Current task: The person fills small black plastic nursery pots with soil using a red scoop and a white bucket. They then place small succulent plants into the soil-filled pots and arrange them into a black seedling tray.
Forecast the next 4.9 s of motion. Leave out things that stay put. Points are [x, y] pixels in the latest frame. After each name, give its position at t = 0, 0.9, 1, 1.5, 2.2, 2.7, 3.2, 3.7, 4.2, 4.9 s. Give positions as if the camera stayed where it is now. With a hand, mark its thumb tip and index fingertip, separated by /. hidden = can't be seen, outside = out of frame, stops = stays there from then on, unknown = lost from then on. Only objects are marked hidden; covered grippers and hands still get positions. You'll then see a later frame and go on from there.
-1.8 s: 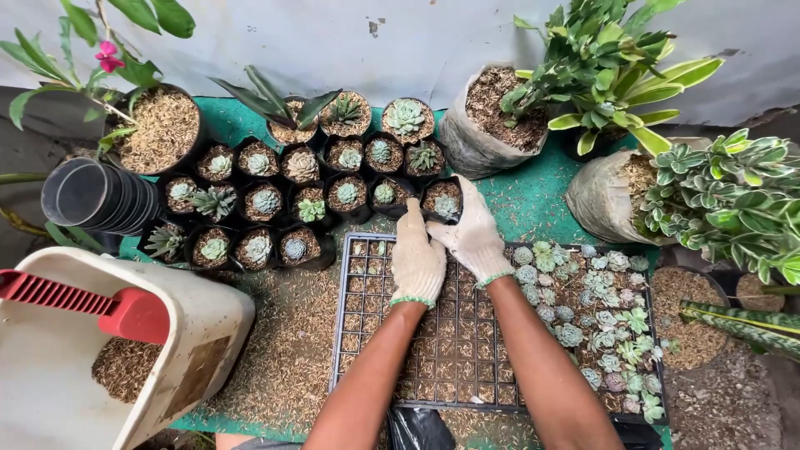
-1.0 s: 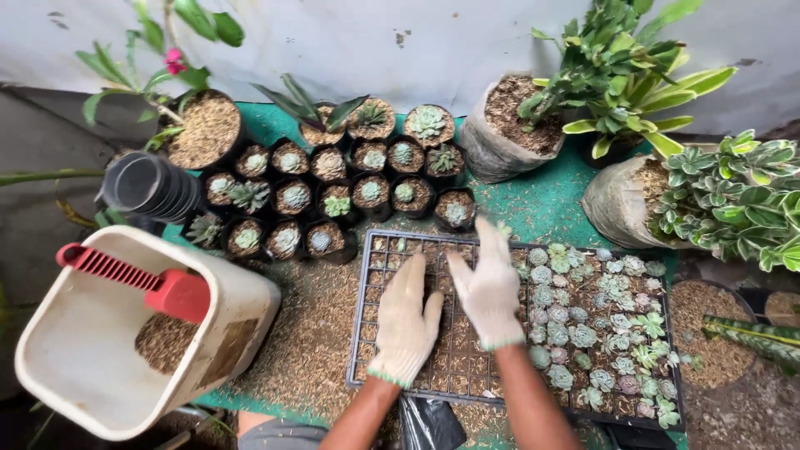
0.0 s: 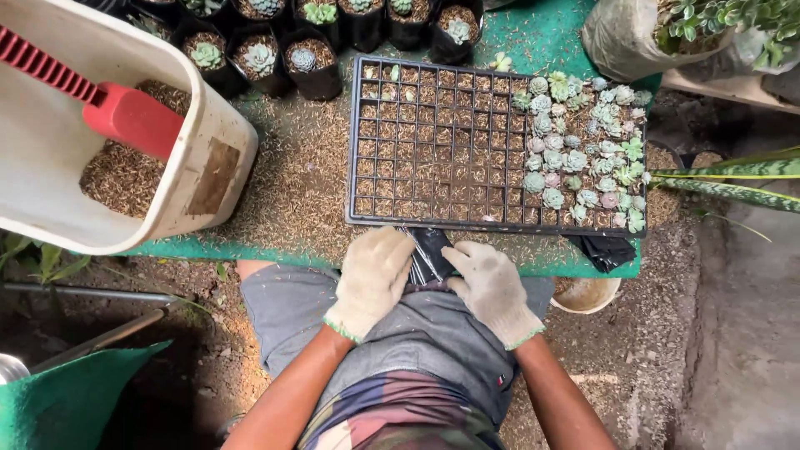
black plastic nursery bag: [431, 251] [428, 252] [425, 253] [453, 234] [400, 211] [400, 207] [409, 210] [414, 199] [414, 219] [230, 219]
left hand: [413, 256]/[416, 237] [421, 276]/[417, 245] [422, 274]/[417, 243] [399, 263]/[396, 245] [396, 233]/[396, 197] [376, 221]/[376, 203] [390, 211]/[389, 191] [402, 214]/[408, 196] [402, 253]/[374, 189] [114, 197]/[196, 187]
right hand: [446, 283]/[443, 253] [444, 259]/[437, 253] [440, 265]/[433, 258] [483, 239]/[471, 233] [415, 216]/[415, 213] [427, 231]/[430, 191] [429, 227]/[434, 194] [419, 231]/[412, 218] [430, 227]/[428, 226] [332, 163]/[326, 122]

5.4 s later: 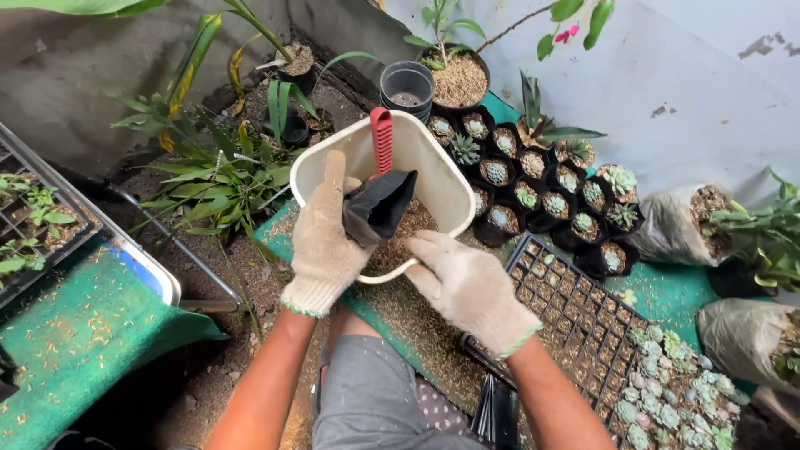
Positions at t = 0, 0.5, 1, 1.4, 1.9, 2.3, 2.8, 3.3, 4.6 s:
red plastic scoop: [382, 150] [382, 150] [382, 150] [380, 154] [408, 214] [413, 222] [409, 226] hidden [426, 199]
black plastic nursery bag: [379, 207] [368, 203] [361, 214] [369, 203] [370, 209] [365, 204] [373, 206] [381, 210] [365, 196]
left hand: [375, 221]/[335, 157] [379, 222]/[330, 153] [389, 211]/[349, 174] [376, 218]/[322, 158] [376, 221]/[325, 164] [380, 226]/[323, 162] [386, 232]/[337, 163] [377, 229]/[360, 169] [370, 209]/[326, 156]
right hand: [416, 255]/[408, 241] [398, 206]/[380, 204] [373, 210]/[350, 171] [374, 140]/[369, 92] [417, 200]/[427, 202] [429, 210]/[440, 216] [415, 201]/[389, 190] [388, 216]/[380, 179] [388, 206]/[387, 208]

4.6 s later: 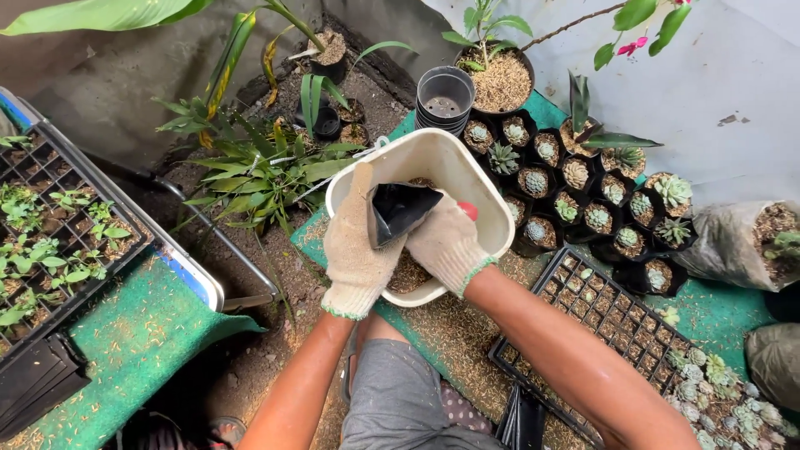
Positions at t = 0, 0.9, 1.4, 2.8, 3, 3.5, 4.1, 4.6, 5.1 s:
red plastic scoop: [462, 214] [470, 228] [502, 227] [486, 219] [456, 224] [527, 202] [452, 237] [449, 220] [422, 253]
black plastic nursery bag: [400, 212] [364, 202] [394, 202] [422, 217] [413, 213] [403, 206] stops
left hand: [405, 225]/[361, 169] [403, 203]/[353, 174] [409, 211]/[358, 161] [425, 227]/[400, 171] [431, 230]/[391, 168] [412, 220]/[370, 171] [423, 212]/[370, 170] [420, 211]/[372, 172] [420, 205]/[372, 164]
right hand: [423, 221]/[421, 221] [495, 249]/[505, 241] [513, 259]/[523, 254] [562, 209]/[589, 224] [572, 207]/[590, 222] [577, 216]/[612, 233] [448, 226]/[447, 239] [413, 224]/[418, 201] [444, 231]/[445, 245]

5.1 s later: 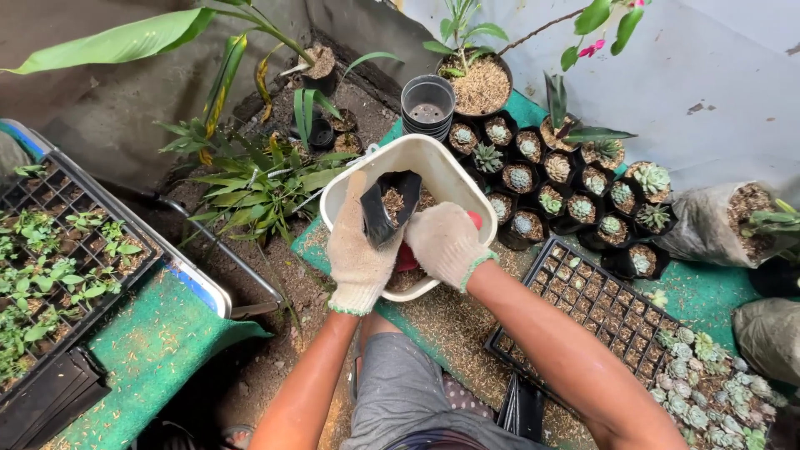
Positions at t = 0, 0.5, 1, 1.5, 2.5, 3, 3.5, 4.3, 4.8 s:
red plastic scoop: [412, 255] [440, 234] [484, 223] [507, 215] [438, 199] [460, 219] [467, 217] [466, 221] [477, 220]
black plastic nursery bag: [390, 206] [373, 210] [382, 204] [395, 217] [402, 220] [405, 218] [401, 211] [378, 210] [382, 208]
left hand: [405, 209]/[359, 172] [397, 215]/[343, 179] [391, 208]/[346, 181] [406, 223]/[363, 178] [423, 246]/[370, 172] [426, 237]/[362, 172] [421, 228]/[361, 167] [407, 226]/[335, 177] [408, 223]/[337, 172]
right hand: [432, 233]/[434, 246] [464, 246]/[469, 245] [502, 251]/[495, 236] [536, 242]/[533, 234] [520, 191]/[521, 195] [511, 222]/[516, 225] [428, 230]/[432, 228] [486, 241]/[496, 245] [485, 254]/[486, 251]

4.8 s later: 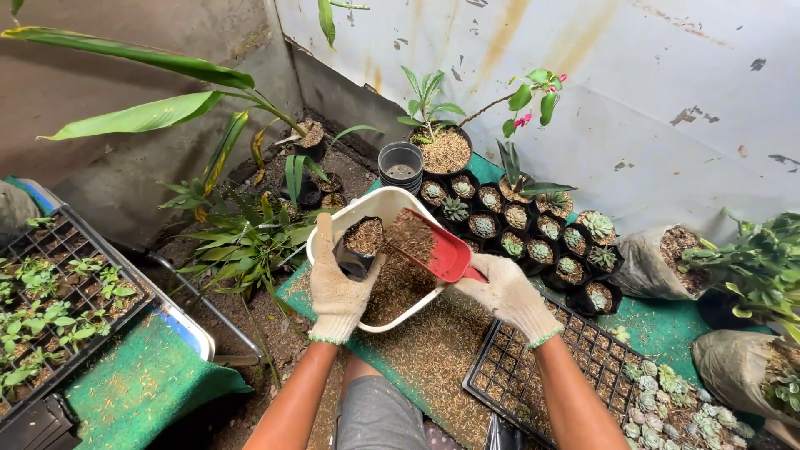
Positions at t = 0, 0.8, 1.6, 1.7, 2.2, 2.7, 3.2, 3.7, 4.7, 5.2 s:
red plastic scoop: [444, 254] [436, 227] [458, 227] [443, 249] [394, 250] [349, 250] stops
black plastic nursery bag: [360, 245] [409, 245] [405, 238] [404, 238] [405, 239] [404, 239] [409, 273] [418, 272] [501, 304] [465, 363]
left hand: [384, 259]/[321, 214] [394, 223]/[379, 231] [426, 252]/[365, 207] [427, 253]/[365, 208] [426, 253]/[366, 209] [426, 253]/[375, 211] [407, 248]/[395, 233] [401, 254]/[402, 251] [481, 265]/[486, 263] [453, 345]/[451, 343]
right hand: [451, 282]/[453, 280] [485, 220]/[490, 222] [514, 228]/[531, 243] [481, 240]/[490, 251] [449, 236]/[429, 211] [427, 232]/[423, 231] [433, 271]/[428, 270] [437, 286]/[436, 286] [540, 307]/[526, 302] [482, 368]/[479, 366]

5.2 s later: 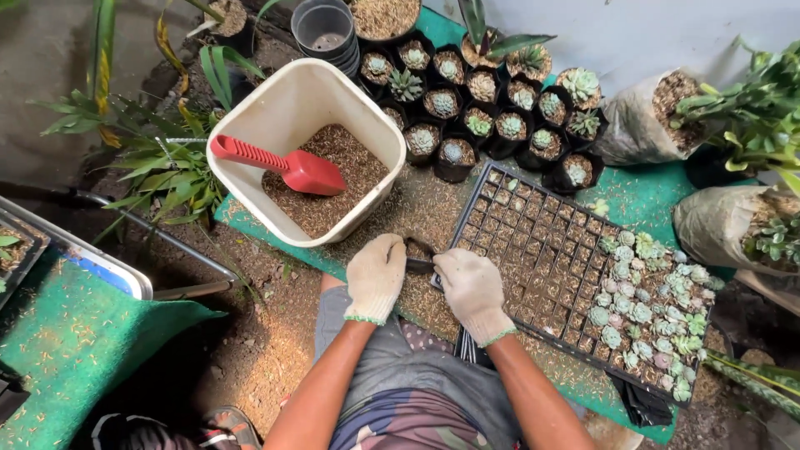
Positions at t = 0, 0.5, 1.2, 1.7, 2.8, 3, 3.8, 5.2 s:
left hand: [401, 240]/[402, 238] [411, 240]/[412, 225] [404, 239]/[403, 236] [400, 248]/[400, 240] [395, 257]/[389, 252] [398, 256]/[390, 253] [415, 229]/[419, 242] [400, 246]/[402, 243]
right hand: [438, 259]/[436, 257] [439, 267]/[437, 263] [453, 257]/[445, 243] [437, 248]/[441, 250] [437, 256]/[442, 255] [437, 251]/[440, 248] [433, 247]/[439, 251] [424, 251]/[428, 250]

